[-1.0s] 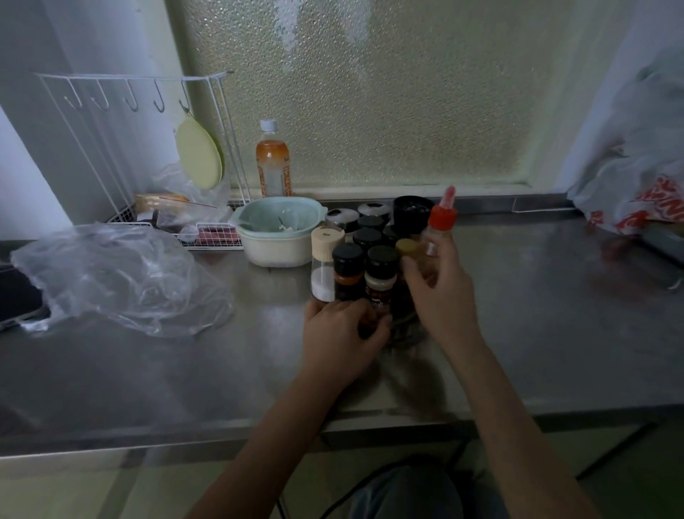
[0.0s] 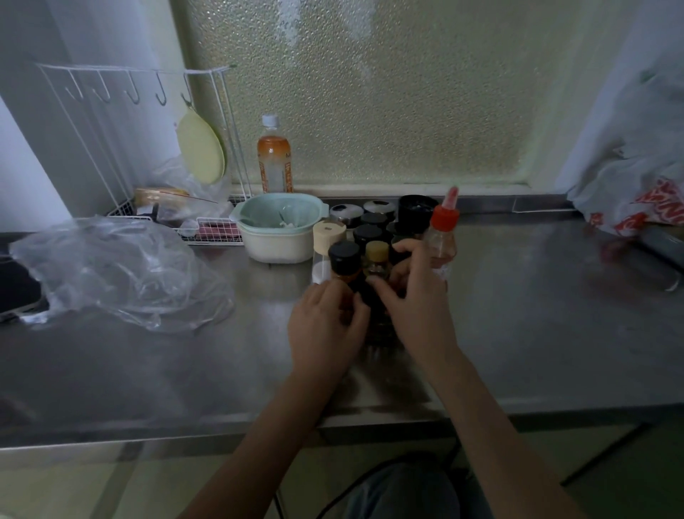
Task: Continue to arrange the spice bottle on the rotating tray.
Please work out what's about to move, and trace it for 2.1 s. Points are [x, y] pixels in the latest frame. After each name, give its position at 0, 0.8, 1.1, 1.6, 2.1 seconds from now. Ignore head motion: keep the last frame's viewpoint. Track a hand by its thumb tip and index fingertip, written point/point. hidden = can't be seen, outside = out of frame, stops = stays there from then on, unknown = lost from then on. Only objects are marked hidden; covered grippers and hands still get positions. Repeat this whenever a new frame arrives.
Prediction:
round rotating tray of spice bottles: [383, 303] [380, 297] [380, 294] [382, 246] [373, 231]
black-capped spice jar with pale contents: [403, 270] [412, 266] [416, 262] [413, 217] [399, 202]
small dark bottle with gold cap: [377, 275] [388, 278] [396, 278] [403, 232] [390, 217]
left hand: [358, 296]/[349, 306] [370, 308]/[355, 306] [383, 325]/[377, 321] [394, 265]/[388, 266] [381, 247]/[376, 247]
right hand: [370, 277]/[388, 249] [384, 299]/[398, 304] [400, 324]/[405, 328] [411, 271]/[413, 269] [397, 250]/[397, 249]

